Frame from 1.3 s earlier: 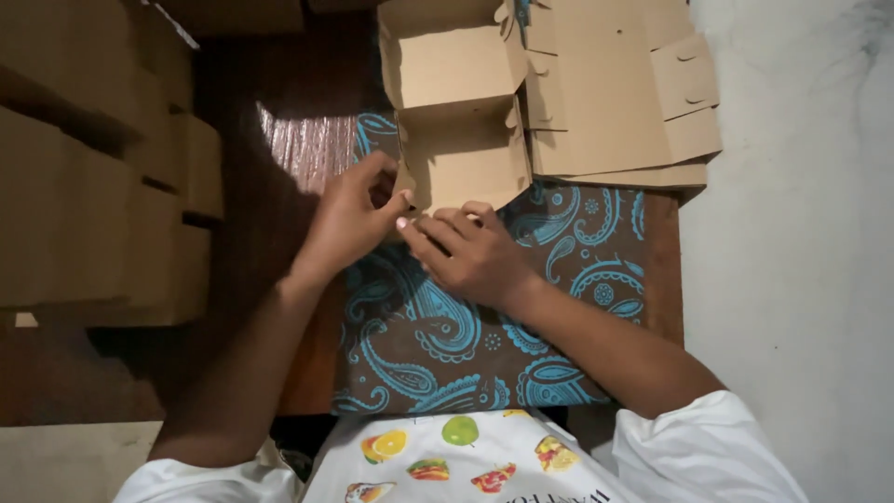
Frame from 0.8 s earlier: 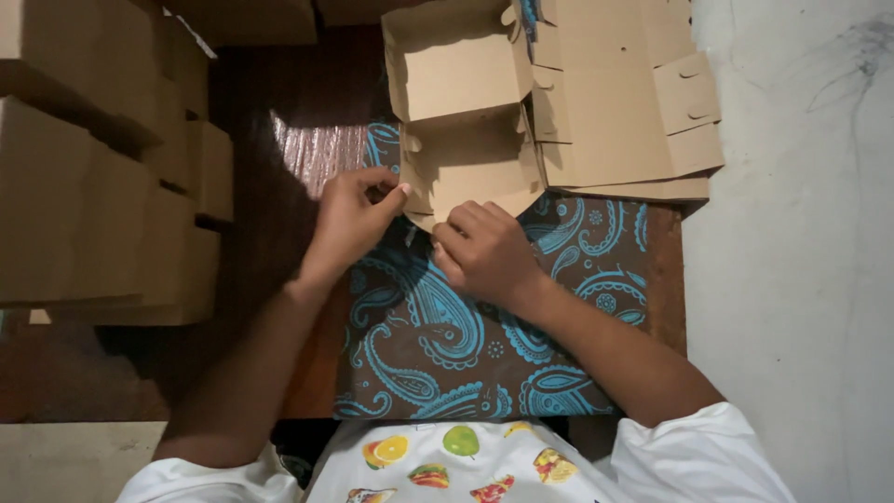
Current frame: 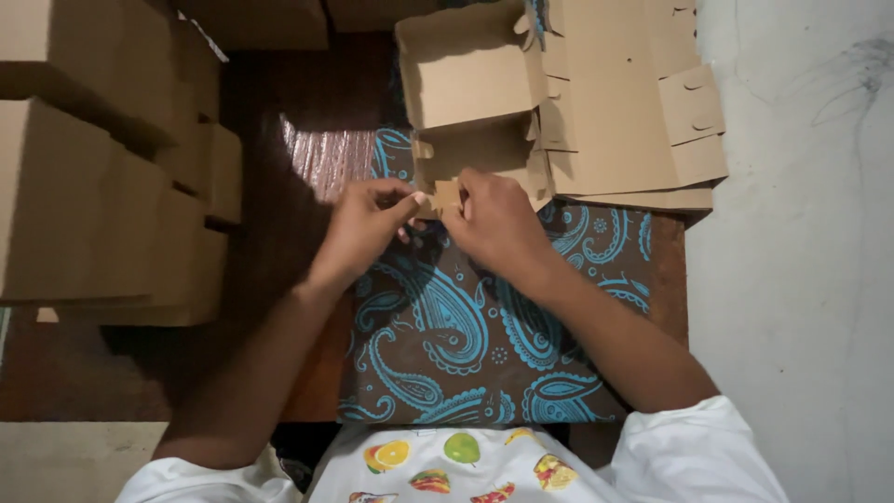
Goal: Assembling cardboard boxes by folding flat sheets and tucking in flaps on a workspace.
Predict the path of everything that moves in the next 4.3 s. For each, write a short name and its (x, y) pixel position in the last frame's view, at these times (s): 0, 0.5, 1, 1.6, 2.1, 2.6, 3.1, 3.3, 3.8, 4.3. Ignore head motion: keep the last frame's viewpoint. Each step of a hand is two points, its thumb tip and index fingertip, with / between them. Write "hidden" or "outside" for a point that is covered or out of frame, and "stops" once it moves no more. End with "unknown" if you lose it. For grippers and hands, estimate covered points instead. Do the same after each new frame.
brown cardboard clamshell box: (476, 123) (476, 120) (479, 125) (484, 129) (482, 130) (480, 132) (480, 138) (478, 140) (474, 145) (486, 155)
left hand: (424, 198)/(428, 195) (431, 192)/(432, 194) (436, 201)/(437, 203) (437, 199)/(430, 197) (435, 208)/(435, 208) (438, 210)/(435, 211) (430, 200)/(415, 199) (434, 195)/(412, 191) (444, 225)/(415, 138) (437, 239)/(413, 139)
right hand: (454, 207)/(466, 204) (446, 197)/(432, 178) (455, 214)/(433, 194) (446, 221)/(452, 191) (444, 218)/(438, 204) (446, 215)/(437, 194) (444, 217)/(421, 171) (491, 154)/(476, 136) (538, 136)/(549, 99) (552, 150)/(543, 137)

